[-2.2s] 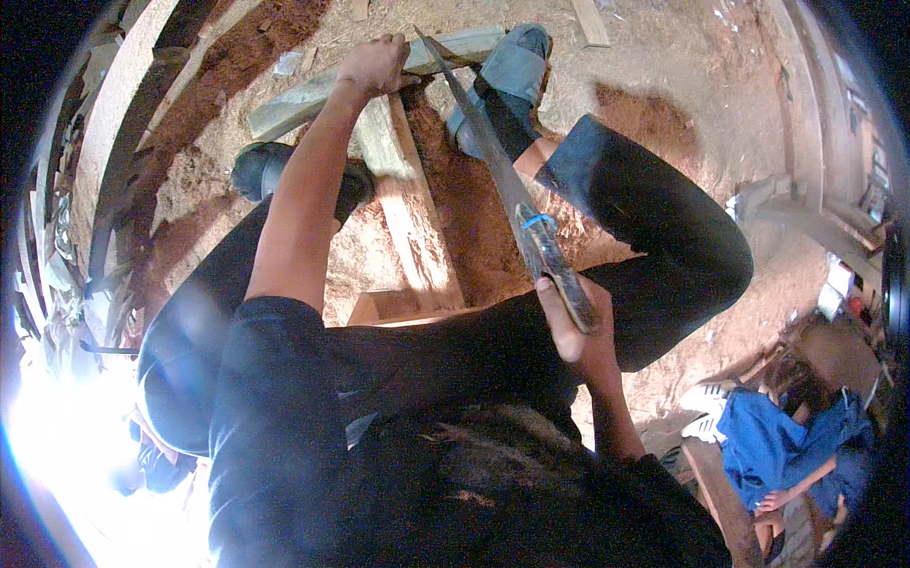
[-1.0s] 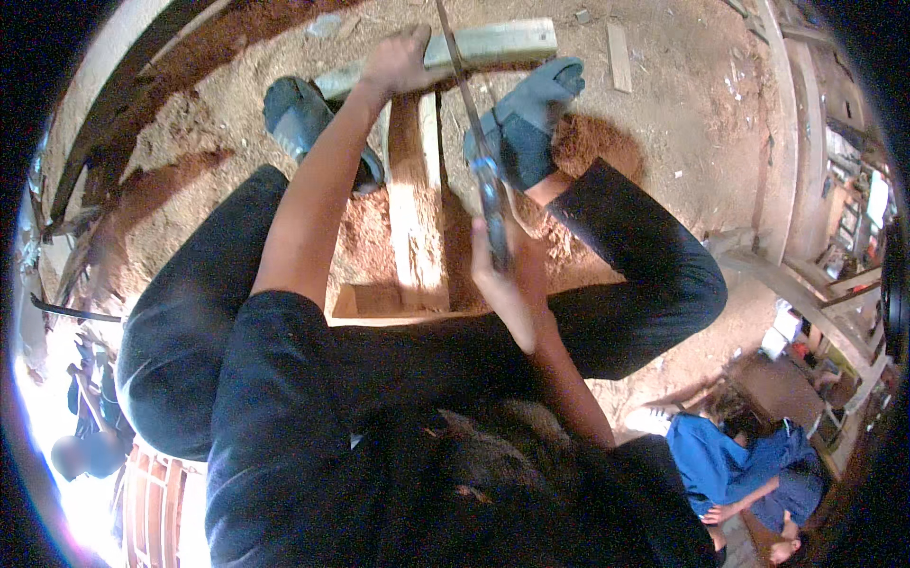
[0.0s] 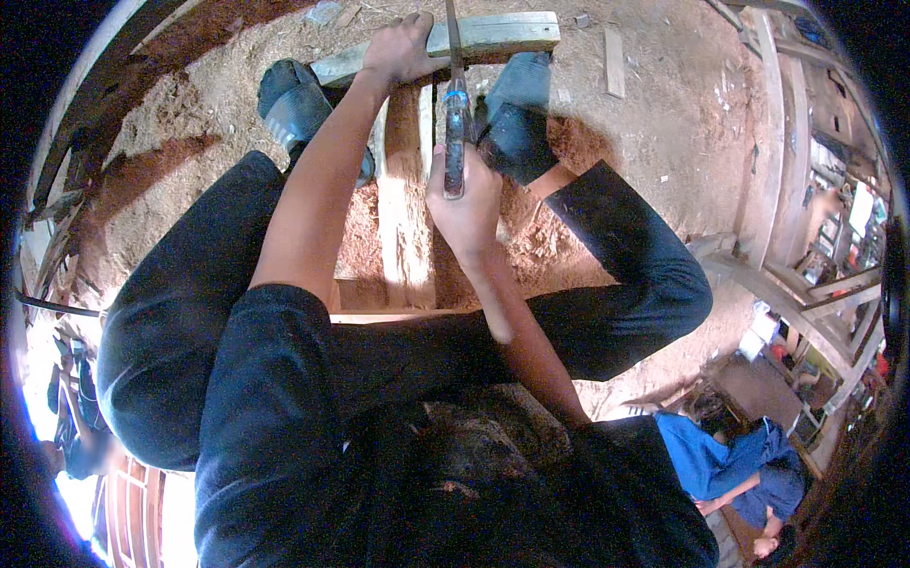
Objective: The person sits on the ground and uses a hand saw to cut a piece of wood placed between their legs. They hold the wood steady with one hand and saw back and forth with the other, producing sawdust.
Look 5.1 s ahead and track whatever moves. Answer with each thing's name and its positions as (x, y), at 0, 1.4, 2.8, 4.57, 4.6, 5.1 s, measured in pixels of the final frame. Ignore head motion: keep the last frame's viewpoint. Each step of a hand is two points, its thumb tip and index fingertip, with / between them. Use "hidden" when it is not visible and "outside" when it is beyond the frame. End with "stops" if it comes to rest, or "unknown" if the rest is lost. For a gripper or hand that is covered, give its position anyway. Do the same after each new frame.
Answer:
hand saw with blue band on handle: (456, 78) (463, 135) (469, 104) (472, 136) (477, 157) (488, 202)
left hand: (452, 61)/(422, 27) (421, 51)/(411, 21) (426, 54)/(417, 20) (437, 70)/(413, 28) (438, 68)/(415, 27) (426, 46)/(420, 19)
right hand: (439, 161)/(447, 159) (454, 208)/(457, 205) (463, 179)/(467, 187) (464, 202)/(478, 207) (469, 229)/(484, 228) (476, 309)/(509, 256)

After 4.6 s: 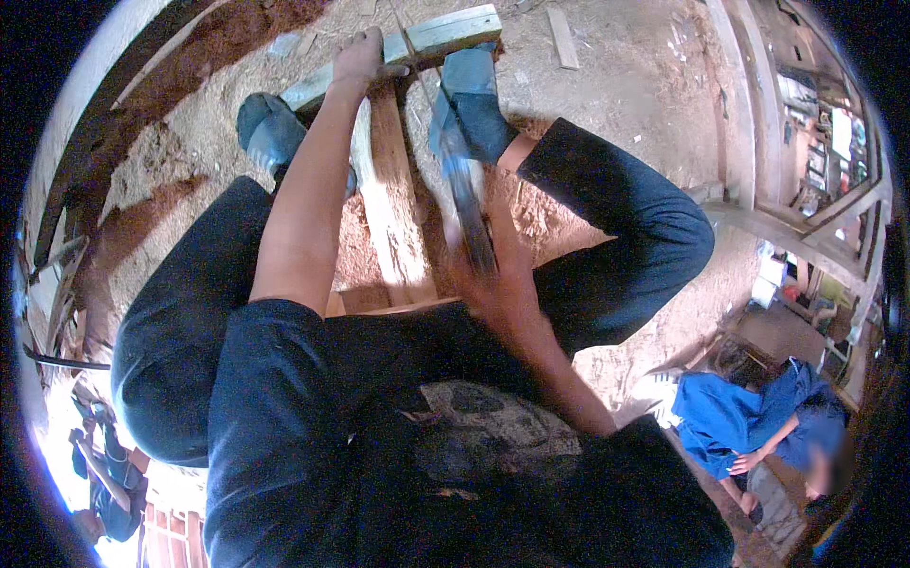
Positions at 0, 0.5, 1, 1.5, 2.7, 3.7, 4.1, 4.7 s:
hand saw with blue band on handle: (448, 135) (465, 172) (473, 143) (486, 152) (497, 154) (500, 125) (481, 128) (495, 154)
short squared wooden beam: (387, 54) (393, 44) (395, 45) (377, 54) (365, 60) (370, 53) (367, 55) (369, 62)
left hand: (403, 72)/(375, 38) (389, 53)/(378, 30) (403, 60)/(387, 32) (396, 57)/(398, 36) (402, 67)/(395, 39) (396, 65)/(397, 35) (402, 67)/(397, 36) (404, 70)/(394, 43)
right hand: (453, 203)/(467, 200) (473, 278)/(494, 220) (491, 242)/(513, 189) (498, 247)/(514, 202) (519, 233)/(532, 192) (523, 218)/(527, 196) (499, 219)/(506, 189) (517, 240)/(524, 214)

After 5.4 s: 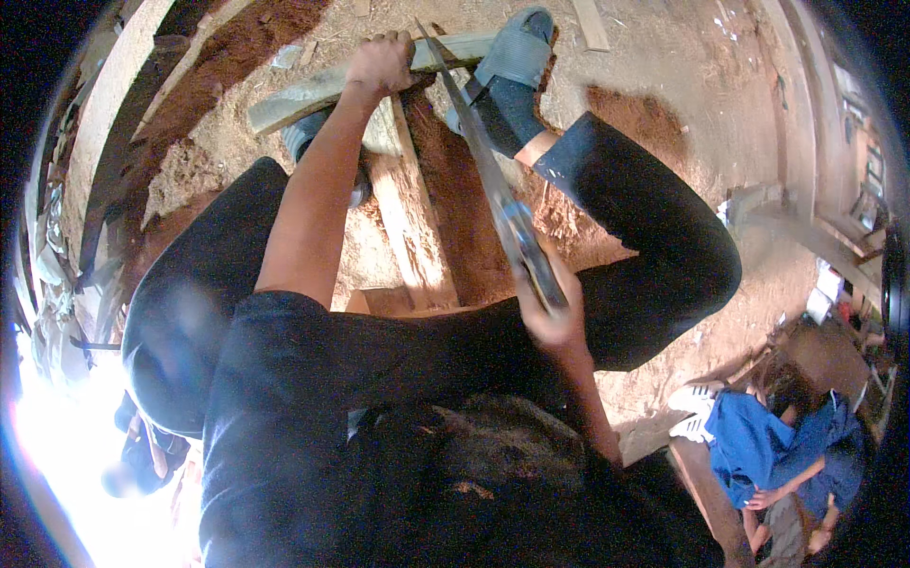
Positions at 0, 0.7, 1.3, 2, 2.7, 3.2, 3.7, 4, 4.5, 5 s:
hand saw with blue band on handle: (491, 170) (484, 162) (410, 125) (423, 135) (416, 126) (398, 83) (416, 141) (392, 118) (418, 165) (401, 128)
left hand: (410, 67)/(401, 45) (416, 68)/(400, 41) (392, 73)/(354, 51) (387, 75)/(348, 54) (397, 71)/(360, 51) (396, 75)/(358, 52) (395, 81)/(358, 59) (387, 89)/(350, 71) (390, 91)/(349, 78) (389, 88)/(348, 79)
right hand: (514, 272)/(529, 235) (511, 254)/(523, 217) (456, 220)/(459, 175) (456, 211)/(451, 171) (455, 199)/(452, 156) (442, 177)/(446, 136) (458, 226)/(451, 183) (440, 210)/(432, 166) (452, 240)/(446, 198) (441, 209)/(443, 167)

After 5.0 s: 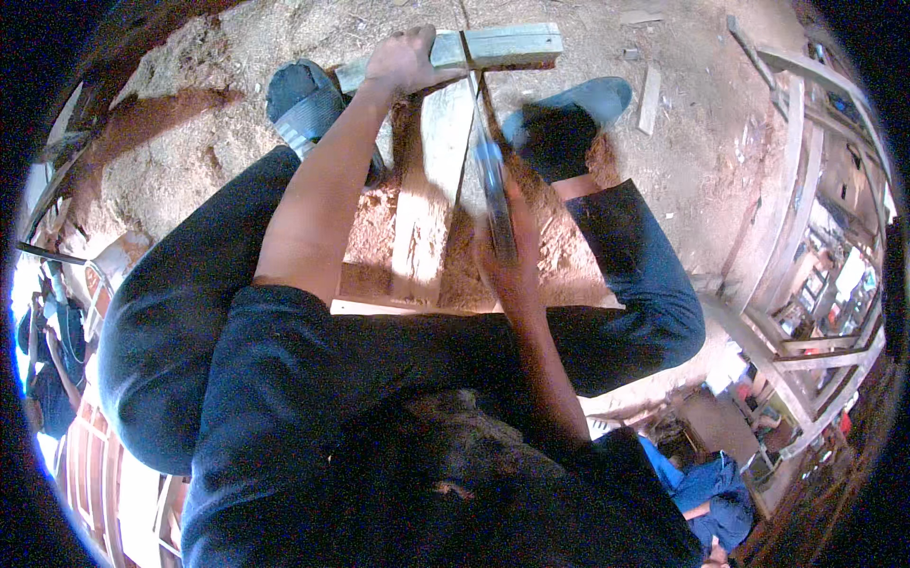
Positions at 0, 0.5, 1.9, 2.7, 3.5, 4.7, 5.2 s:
hand saw with blue band on handle: (483, 128) (479, 121) (493, 144) (486, 124) (488, 110) (506, 126) (493, 124)
short squared wooden beam: (445, 53) (448, 56) (447, 52) (448, 52) (452, 54) (452, 44) (437, 31)
left hand: (470, 76)/(428, 43) (468, 80)/(430, 42) (457, 89)/(437, 30) (467, 77)/(426, 36) (468, 78)/(429, 30) (436, 65)/(440, 23) (456, 55)/(419, 10)
right hand: (489, 221)/(504, 183) (483, 223)/(499, 180) (500, 247)/(521, 207) (497, 219)/(518, 185) (504, 194)/(522, 159) (505, 227)/(528, 190) (498, 221)/(520, 184)

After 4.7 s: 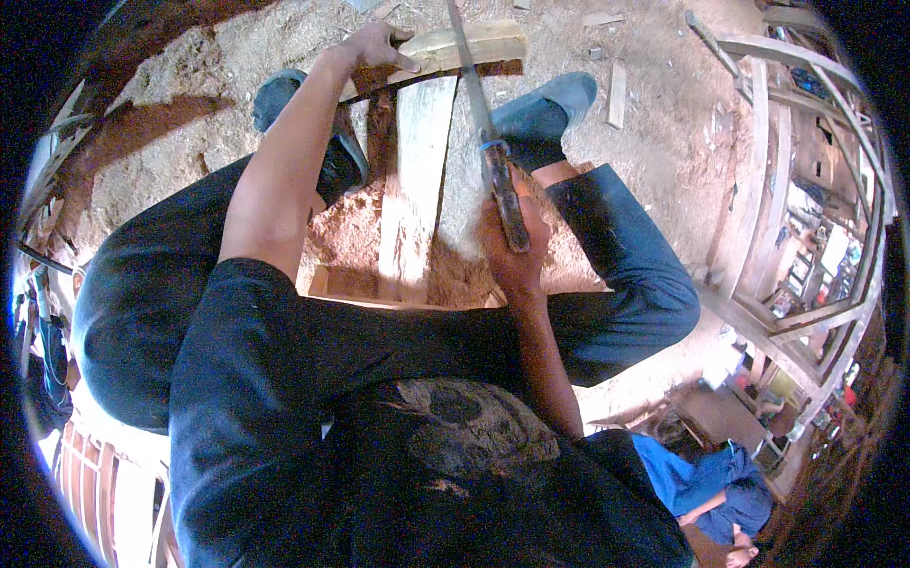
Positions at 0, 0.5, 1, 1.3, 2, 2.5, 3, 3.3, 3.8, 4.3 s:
hand saw with blue band on handle: (482, 116) (470, 118) (464, 106) (472, 140) (485, 165) (484, 151) (479, 158) (481, 156) (462, 113) (466, 114)
short squared wooden beam: (427, 54) (413, 42) (427, 49) stops
left hand: (413, 73)/(415, 36) (431, 63)/(395, 23) (440, 72)/(409, 34) (441, 71)/(411, 32) (439, 69)/(407, 31) (437, 66)/(406, 25) (437, 67)/(405, 29) stops
right hand: (488, 213)/(507, 176) (480, 210)/(499, 173) (478, 193)/(496, 157) (483, 230)/(497, 186) (501, 266)/(517, 218) (514, 267)/(524, 226) (496, 264)/(508, 212) (498, 256)/(508, 205) (479, 212)/(492, 163) (476, 191)/(486, 149)

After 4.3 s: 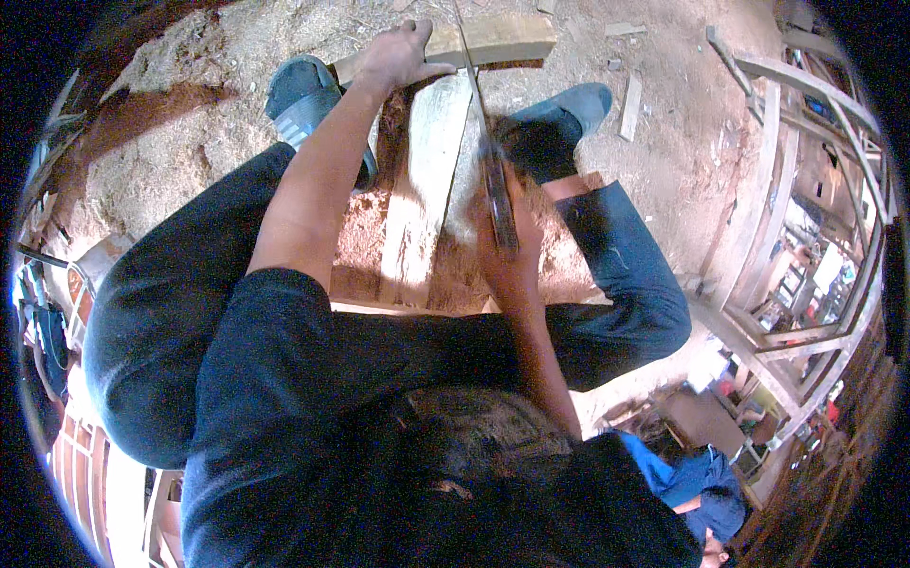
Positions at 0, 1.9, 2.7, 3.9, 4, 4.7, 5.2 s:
hand saw with blue band on handle: (483, 125) (474, 104) (472, 87) (469, 104) (475, 128) (460, 88) (472, 124)
left hand: (452, 70)/(423, 27) (452, 74)/(420, 36) (457, 72)/(432, 36) (452, 71)/(425, 32) (450, 71)/(422, 31) (436, 71)/(405, 41) (446, 72)/(412, 29)
right hand: (487, 205)/(501, 164) (479, 190)/(494, 147) (470, 159)/(495, 127) (466, 180)/(487, 139) (468, 203)/(488, 160) (447, 178)/(477, 125) (476, 196)/(493, 150)

